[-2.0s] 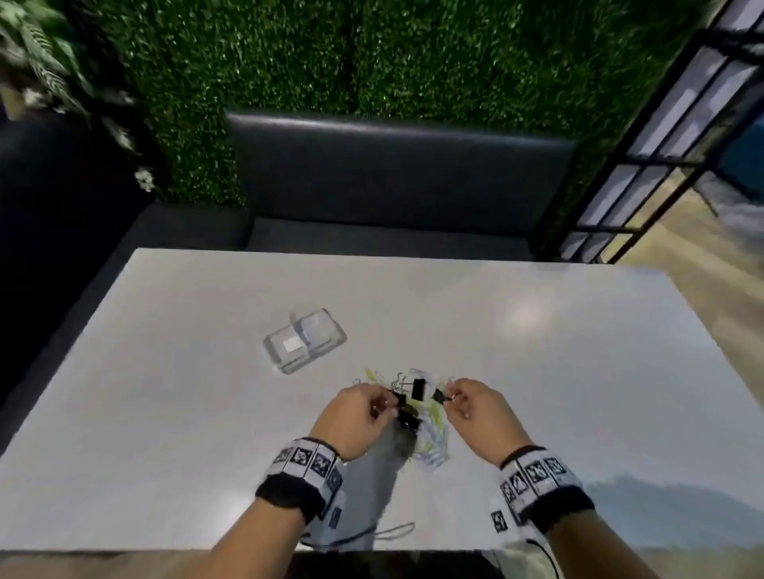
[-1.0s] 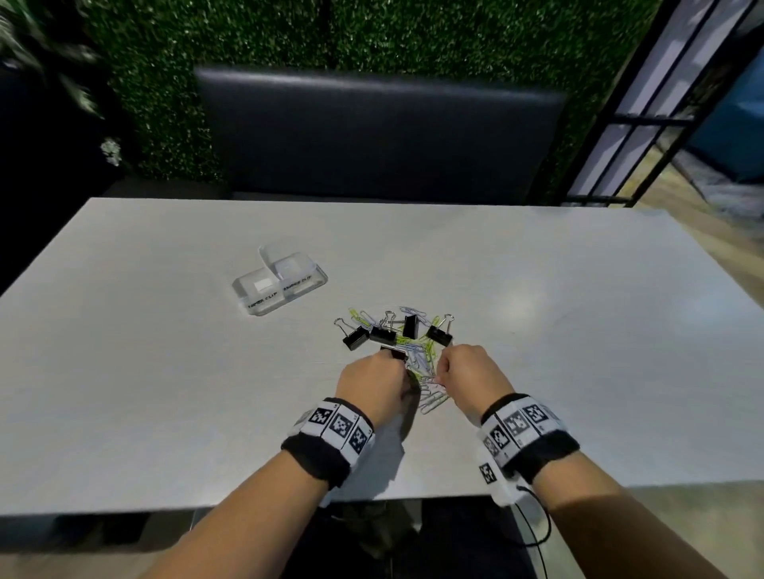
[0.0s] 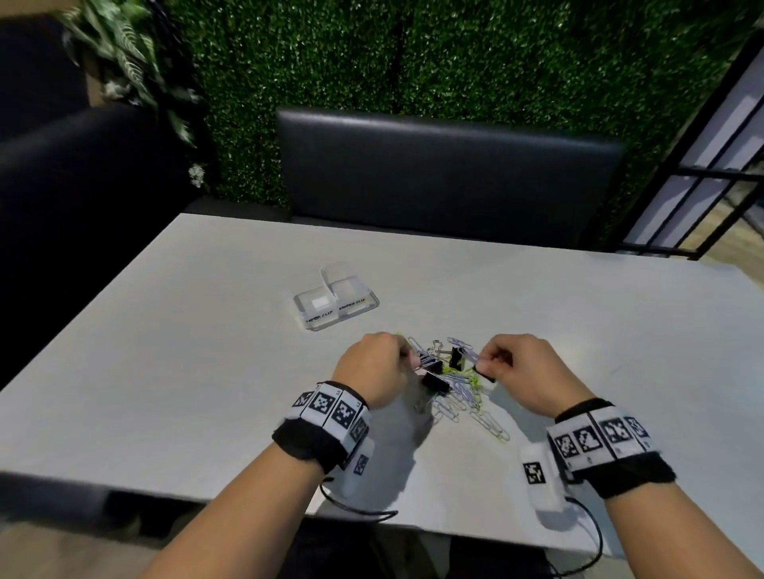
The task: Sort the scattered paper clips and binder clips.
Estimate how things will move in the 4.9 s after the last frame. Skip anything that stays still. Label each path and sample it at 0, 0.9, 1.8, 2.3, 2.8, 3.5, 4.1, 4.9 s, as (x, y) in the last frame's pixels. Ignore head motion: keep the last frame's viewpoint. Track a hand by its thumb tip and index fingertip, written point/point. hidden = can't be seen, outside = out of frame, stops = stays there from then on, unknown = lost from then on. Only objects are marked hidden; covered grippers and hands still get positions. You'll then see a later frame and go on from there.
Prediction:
black binder clip: (483, 374) (483, 374) (483, 374) (483, 374) (483, 374) (480, 372) (478, 370) (513, 367)
black binder clip: (434, 383) (434, 383) (434, 383) (434, 383) (434, 383) (434, 383) (409, 392) (410, 393)
left hand: (401, 360)/(415, 367) (298, 288)/(295, 297) (455, 407)/(453, 400) (444, 395)/(444, 392) (431, 346)/(429, 354) (310, 271)/(303, 281) (426, 386)/(414, 366) (417, 383)/(402, 381)
right hand: (477, 365)/(480, 369) (323, 291)/(320, 293) (464, 398)/(481, 391) (477, 393)/(482, 400) (460, 349)/(466, 352) (328, 284)/(332, 286) (466, 354)/(468, 349) (513, 376)/(521, 372)

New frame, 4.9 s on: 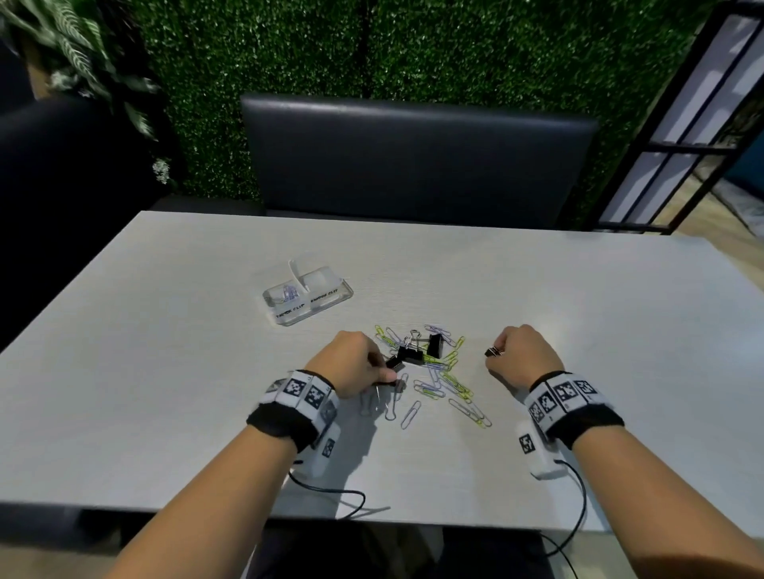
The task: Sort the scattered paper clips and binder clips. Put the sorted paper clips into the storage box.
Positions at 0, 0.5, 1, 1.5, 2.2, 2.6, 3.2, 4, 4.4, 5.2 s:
black binder clip: (393, 362) (393, 362) (393, 362) (393, 362) (393, 362) (393, 362) (391, 352) hidden hidden (381, 303)
black binder clip: (411, 355) (411, 355) (411, 355) (411, 355) (411, 355) (411, 355) (411, 355) (411, 355) (431, 351) (415, 312)
black binder clip: (434, 345) (434, 345) (434, 345) (434, 345) (434, 345) (434, 345) (424, 346) (458, 313) stops
black binder clip: (388, 384) (357, 369) (328, 355) stops
left hand: (394, 374)/(380, 374) (380, 343)/(372, 339) (436, 385)/(435, 382) (415, 350)/(407, 354) (271, 271)/(269, 278) (360, 305)/(358, 309) (397, 367)/(393, 350) (386, 305)/(385, 300) (390, 295)/(380, 289) (376, 330)/(381, 323)
right hand: (492, 361)/(500, 356) (476, 365)/(476, 364) (456, 384)/(460, 387) (445, 347)/(448, 350) (282, 279)/(287, 284) (413, 290)/(410, 294) (406, 368)/(417, 348) (460, 321)/(478, 317) (423, 354)/(424, 343) (427, 292)/(428, 291)

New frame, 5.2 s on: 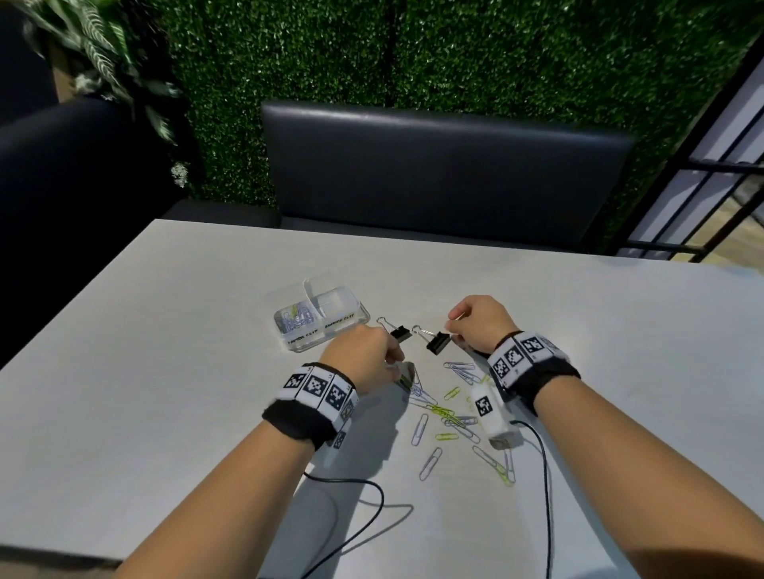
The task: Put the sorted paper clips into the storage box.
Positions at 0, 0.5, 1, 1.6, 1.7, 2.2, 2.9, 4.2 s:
bunch of colored paper clips: (450, 413) (450, 413) (450, 413) (450, 413) (450, 413) (450, 413) (481, 424) (298, 313)
left hand: (395, 365)/(400, 356) (412, 386)/(414, 372) (406, 367)/(407, 368) (298, 296)/(295, 304) (293, 297)/(295, 304) (398, 350)/(393, 346) (464, 417)/(461, 410) (291, 294)/(288, 299)
right hand: (451, 323)/(453, 322) (462, 376)/(466, 375) (461, 358)/(462, 363) (311, 300)/(315, 307) (306, 302)/(309, 308) (438, 328)/(433, 329) (478, 409)/(472, 392) (306, 304)/(303, 313)

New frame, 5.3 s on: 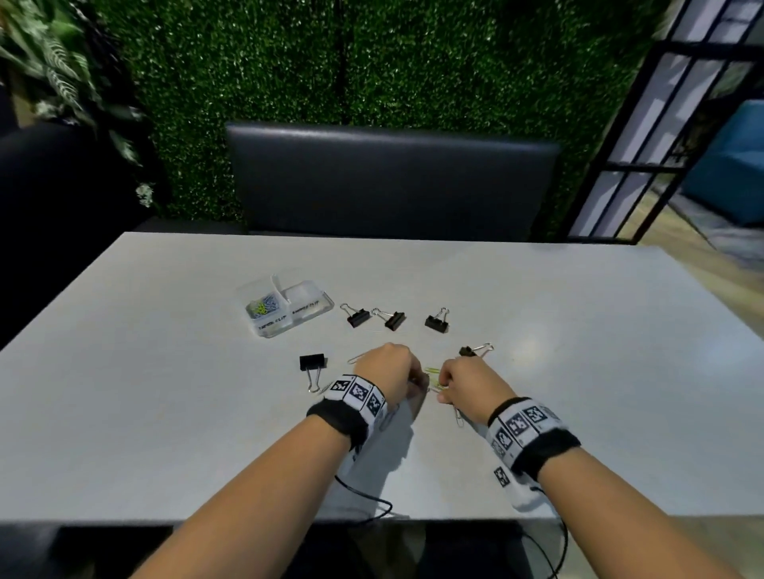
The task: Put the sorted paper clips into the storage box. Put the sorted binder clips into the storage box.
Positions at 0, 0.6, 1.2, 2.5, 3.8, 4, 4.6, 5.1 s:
bunch of colored paper clips: (431, 380) (428, 369) (268, 294) (411, 388) (411, 378) (414, 380) (413, 377) (413, 373)
left hand: (415, 387)/(421, 380) (415, 369)/(413, 367) (262, 287)/(255, 289) (377, 436)/(372, 371) (391, 376)/(385, 377) (392, 354)/(386, 361) (412, 382)/(396, 380) (399, 382)/(394, 388)
right hand: (441, 397)/(444, 387) (449, 361)/(439, 371) (278, 285)/(276, 293) (457, 430)/(442, 385) (431, 378)/(428, 375) (445, 357)/(436, 356) (421, 390)/(441, 391) (442, 370)/(443, 377)

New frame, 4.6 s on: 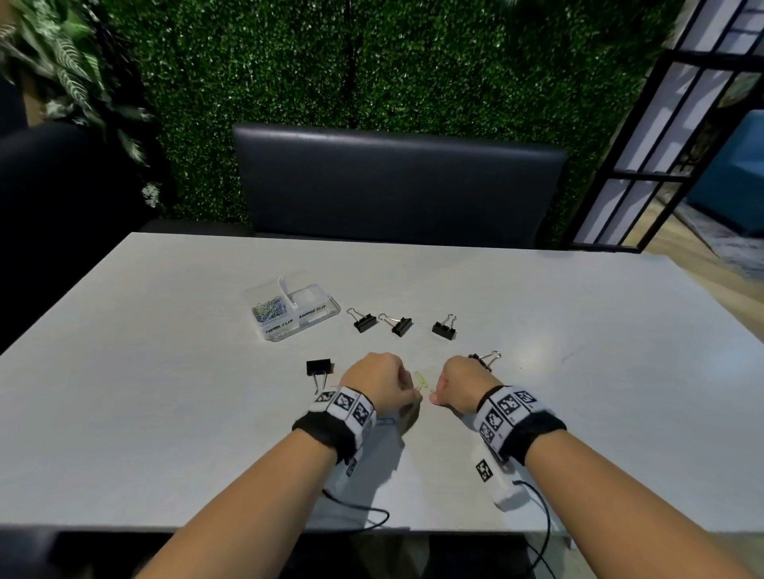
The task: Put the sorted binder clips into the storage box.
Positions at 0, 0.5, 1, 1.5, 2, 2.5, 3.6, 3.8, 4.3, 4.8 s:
black binder clip: (365, 322) (365, 322) (365, 322) (365, 322) (365, 322) hidden (355, 315) (343, 301) (311, 267) (308, 283)
bunch of colored paper clips: (421, 383) (420, 379) (429, 373) (438, 367) (447, 361) (331, 299) (271, 309) stops
left hand: (420, 389)/(404, 387) (407, 388)/(402, 395) (391, 338)/(381, 354) (385, 431)/(373, 418) (356, 324)/(363, 328) (237, 261)/(271, 289) (337, 376)/(317, 353) (326, 362)/(318, 359) (303, 272)/(296, 275) (346, 273)/(345, 273)
right hand: (429, 397)/(449, 398) (450, 377)/(451, 384) (404, 378)/(429, 381) (418, 373)/(423, 382) (432, 341)/(434, 346) (313, 260)/(311, 283) (347, 329)/(350, 308) (355, 327)/(349, 317) (307, 275)/(315, 253) (353, 275)/(352, 274)

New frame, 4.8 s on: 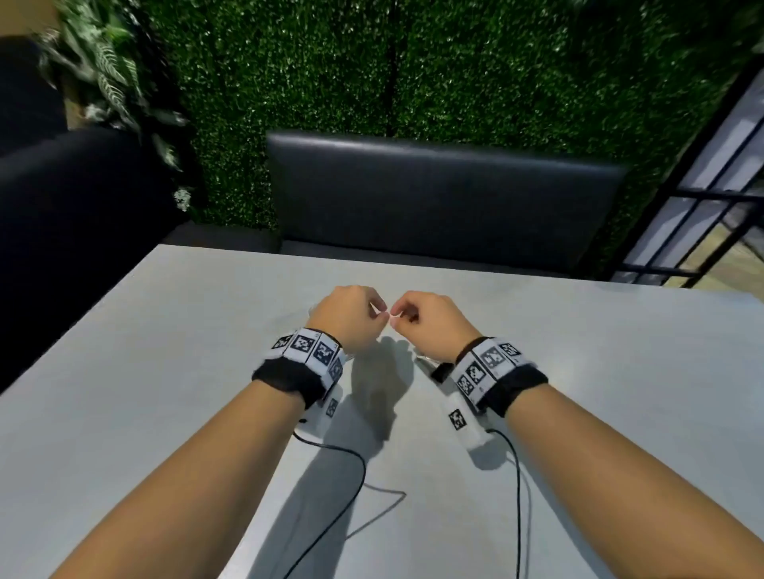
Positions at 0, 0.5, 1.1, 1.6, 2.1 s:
black binder clip: (340, 317) (337, 335) (337, 335) (337, 335) hidden
black binder clip: (441, 372) (453, 366) (443, 359) (344, 289) hidden
black binder clip: (496, 382) (496, 382) (489, 375) (401, 312) (319, 321)
black binder clip: hidden (535, 422) (472, 377) (417, 339) (329, 331)
left hand: (386, 313)/(385, 312) (460, 386)/(456, 359) (445, 363)/(446, 351) (349, 298)/(349, 287) (303, 287)/(307, 288)
right hand: (393, 316)/(392, 313) (516, 435)/(524, 406) (470, 379)/(488, 358) (394, 320)/(404, 310) (313, 316)/(316, 297)

